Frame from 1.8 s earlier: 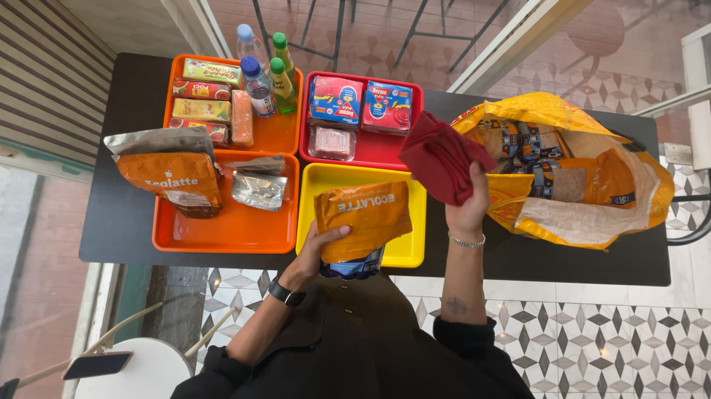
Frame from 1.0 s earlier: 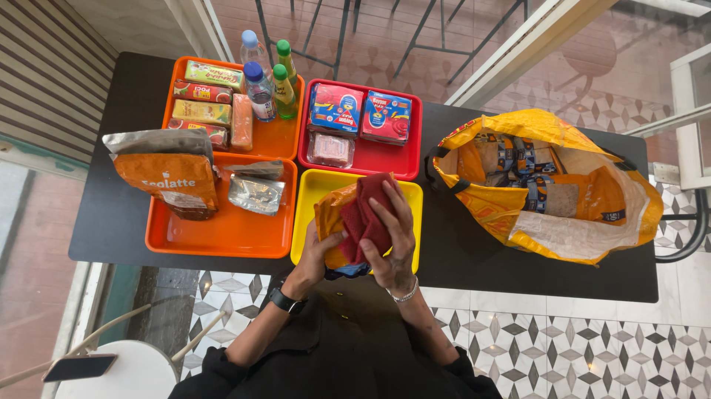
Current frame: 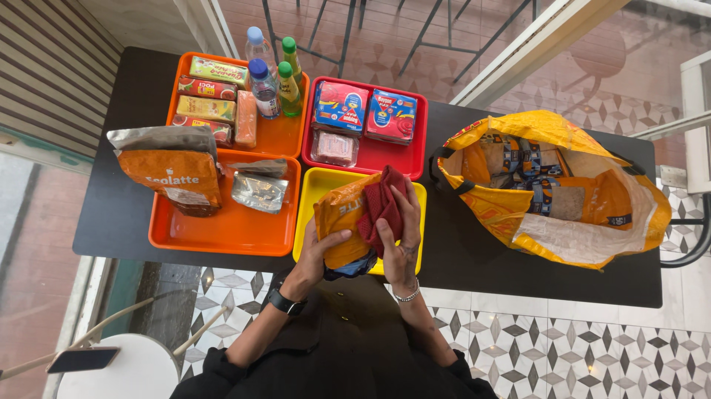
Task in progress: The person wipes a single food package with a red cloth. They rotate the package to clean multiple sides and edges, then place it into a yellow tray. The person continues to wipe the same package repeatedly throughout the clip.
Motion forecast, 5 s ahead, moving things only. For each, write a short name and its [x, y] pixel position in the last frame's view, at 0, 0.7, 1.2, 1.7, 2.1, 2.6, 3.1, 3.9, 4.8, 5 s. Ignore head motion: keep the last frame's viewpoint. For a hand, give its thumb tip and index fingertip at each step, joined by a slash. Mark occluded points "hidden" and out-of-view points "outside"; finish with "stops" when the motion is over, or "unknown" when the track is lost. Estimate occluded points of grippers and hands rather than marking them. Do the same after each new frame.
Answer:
red cloth: [382, 206] [376, 213] [391, 205] [395, 205] [372, 227] [374, 228] [376, 223] [370, 227] [380, 212] [364, 230]
left hand: [346, 234]/[349, 203] [345, 236]/[344, 202] [349, 247]/[349, 203] [354, 247]/[356, 202] [344, 234]/[346, 199] [347, 236]/[350, 196] [350, 232]/[351, 195] [339, 216]/[360, 195] [343, 217]/[360, 197] [338, 213]/[358, 196]
right hand: [377, 221]/[392, 188] [369, 234]/[386, 191] [383, 218]/[406, 179] [385, 220]/[412, 180] [362, 251]/[387, 203] [363, 252]/[388, 204] [368, 246]/[390, 198] [353, 258]/[378, 208] [367, 234]/[392, 187] [357, 251]/[380, 202]

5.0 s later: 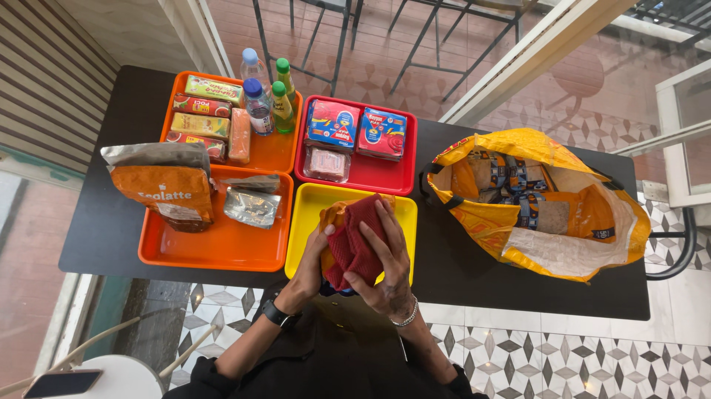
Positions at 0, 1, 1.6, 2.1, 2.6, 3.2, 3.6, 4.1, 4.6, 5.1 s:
orange Ecolatte pouch: [331, 238] [341, 236] [329, 237] [341, 243] [343, 244] [330, 229] [345, 204] [343, 217] [344, 230] [346, 207]
red cloth: [357, 241] [375, 228] [359, 237] [375, 218] [377, 217] [356, 238] [348, 248] [361, 247] [377, 233] [371, 236]
left hand: [331, 225]/[350, 208] [327, 221]/[344, 203] [329, 225]/[349, 205] [330, 227]/[349, 206] [332, 227]/[351, 207] [328, 224]/[347, 205] [324, 214]/[341, 198] [328, 218]/[339, 198] [330, 217]/[347, 200] [341, 214]/[350, 197]
right hand: [350, 262]/[372, 214] [364, 250]/[387, 207] [349, 261]/[372, 212] [365, 239]/[386, 193] [365, 236]/[387, 194] [345, 264]/[363, 217] [333, 278]/[352, 235] [345, 275]/[369, 226] [363, 250]/[389, 209] [353, 257]/[382, 214]

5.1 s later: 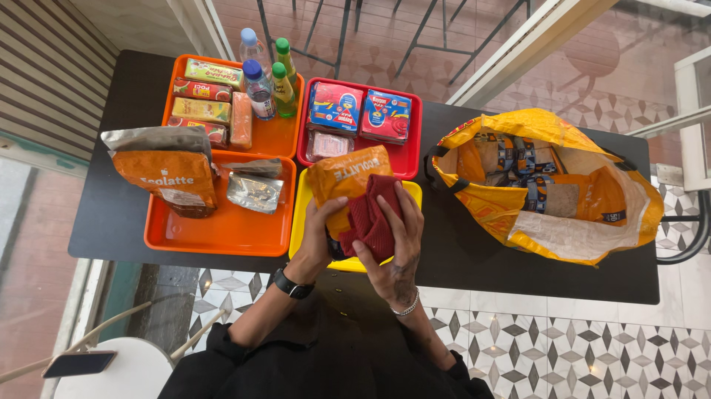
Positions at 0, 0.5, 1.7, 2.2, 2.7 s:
orange Ecolatte pouch: [347, 191] [349, 180] [343, 181] [325, 184] [343, 221]
red cloth: [372, 219] [397, 211] [399, 217] [410, 212] [377, 213]
left hand: [342, 198]/[351, 181] [339, 189]/[357, 178] [325, 179]/[352, 166] [314, 196]/[328, 182] [341, 234]/[349, 206]
right hand: [353, 240]/[383, 196] [375, 232]/[415, 194] [386, 224]/[421, 194] [423, 222]/[450, 194] [362, 213]/[382, 178]

